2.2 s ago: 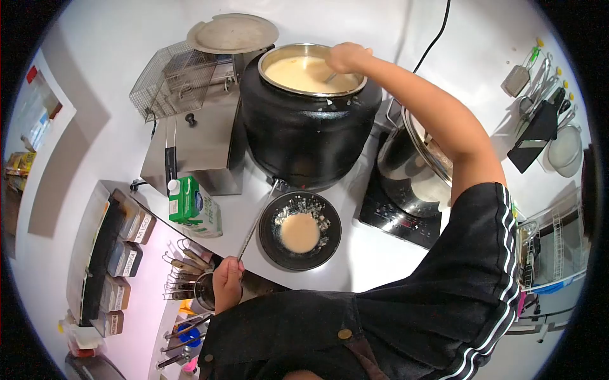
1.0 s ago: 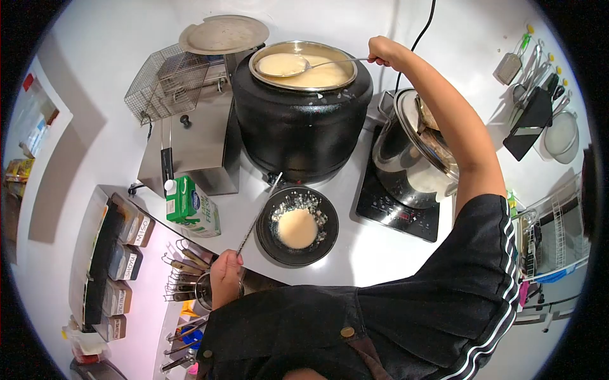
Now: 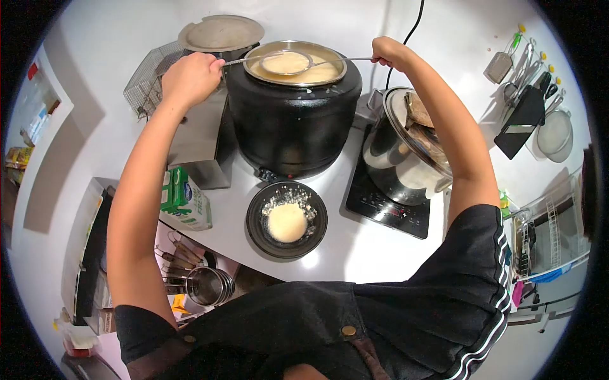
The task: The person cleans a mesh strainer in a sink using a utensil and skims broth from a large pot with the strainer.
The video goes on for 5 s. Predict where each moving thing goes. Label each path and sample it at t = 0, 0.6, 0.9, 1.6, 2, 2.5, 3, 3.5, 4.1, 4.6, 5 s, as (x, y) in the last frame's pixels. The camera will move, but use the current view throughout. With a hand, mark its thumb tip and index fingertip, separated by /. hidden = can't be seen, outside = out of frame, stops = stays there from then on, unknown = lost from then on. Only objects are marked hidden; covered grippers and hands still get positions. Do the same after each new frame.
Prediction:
long thin metal utensil: (249, 59) (255, 60) (265, 65) (261, 63) (262, 66) (260, 68) (264, 67) (258, 65) (272, 60) (272, 57) (269, 62)
left hand: (220, 62)/(212, 74) (232, 58)/(224, 65) (239, 62)/(231, 68) (234, 62)/(225, 70) (234, 61)/(222, 75) (233, 66)/(221, 78) (234, 62)/(223, 72) (228, 58)/(220, 62) (246, 49)/(235, 54) (249, 50)/(239, 53) (240, 52)/(228, 60)

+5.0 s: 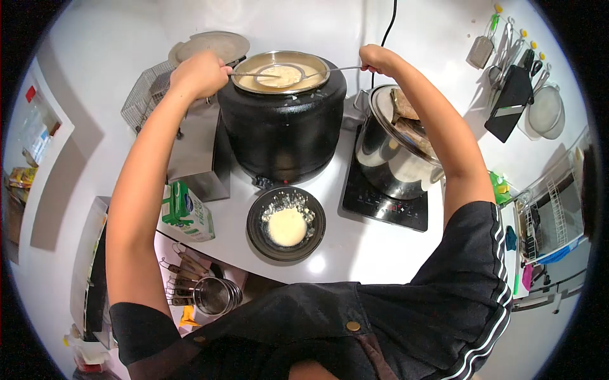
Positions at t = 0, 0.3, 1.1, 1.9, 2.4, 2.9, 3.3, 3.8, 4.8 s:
long thin metal utensil: (253, 74) (249, 77) (247, 73) (259, 70) (257, 73) (247, 73) (239, 74) (239, 83) (241, 80)
left hand: (226, 67)/(216, 75) (225, 74)/(217, 80) (218, 70)/(211, 74) (232, 63)/(223, 70) (232, 70)/(224, 76) (219, 67)/(211, 71) (213, 74)/(205, 80) (207, 84)/(198, 91) (212, 81)/(204, 94)
right hand: (362, 59)/(363, 69) (361, 61)/(361, 70) (362, 55)/(360, 65) (358, 53)/(359, 64) (359, 55)/(361, 66) (356, 54)/(356, 64) (361, 56)/(361, 66) (366, 57)/(366, 68) (348, 99)/(355, 107)

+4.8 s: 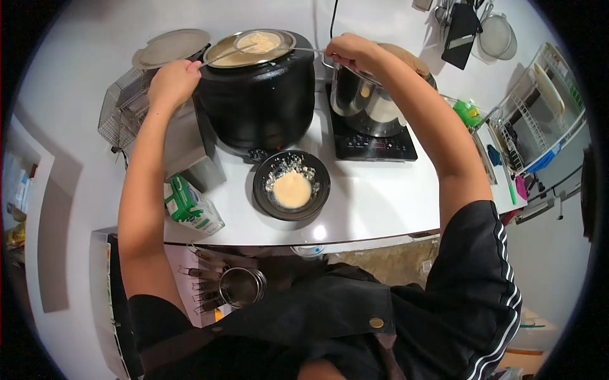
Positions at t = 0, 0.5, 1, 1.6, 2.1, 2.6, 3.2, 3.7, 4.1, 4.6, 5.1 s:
long-handled mesh strainer: (274, 44) (316, 95) (455, 165) (487, 166) (466, 160) (466, 163) (470, 161) (469, 162) (468, 169) (479, 152) (494, 126)
long thin metal utensil: (225, 55) (275, 99) (459, 170) (462, 159) (458, 160) (456, 164) (454, 164) (453, 164) (453, 170) (459, 161) (450, 149)
left hand: (197, 61)/(189, 77) (227, 131)/(216, 160) (447, 187)/(446, 198) (453, 166)/(449, 166) (449, 159)/(446, 162) (447, 165)/(442, 168) (446, 164)/(441, 167) (445, 165)/(441, 166) (443, 170)/(437, 171) (450, 165)/(448, 163) (440, 161)/(435, 166)
right hand: (324, 52)/(333, 57) (374, 121)/(375, 128) (478, 198)/(476, 200) (487, 184)/(490, 179) (477, 178)/(474, 176) (476, 179)/(474, 179) (478, 176)/(477, 174) (479, 182)/(477, 177) (477, 186)/(475, 180) (487, 188)/(484, 183) (494, 180)/(490, 170)

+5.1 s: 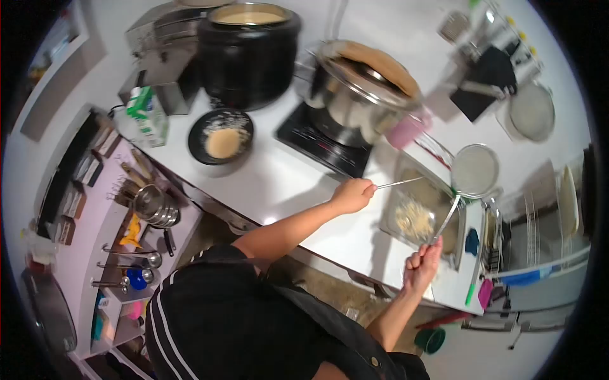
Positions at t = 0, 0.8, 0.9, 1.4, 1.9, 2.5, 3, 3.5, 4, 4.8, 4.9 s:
long-handled mesh strainer: (468, 182) outside (222, 2) (239, 13) (256, 15) (255, 23) (259, 21) (260, 22) (243, 19) stops
long thin metal utensil: (397, 183) (192, 112) (190, 114) (194, 109) (190, 111) (189, 110) (187, 110) (194, 109) stops
left hand: (374, 188)/(369, 193) (166, 138)/(168, 147) stops
right hand: (435, 248)/(439, 235) outside outside (245, 8)/(249, 7) (261, 10)/(262, 7) (254, 12)/(256, 6) (265, 4)/(276, 10) (293, 9)/(296, 15) (294, 6)/(293, 10) (299, 5)/(299, 11) (299, 5)/(298, 11)

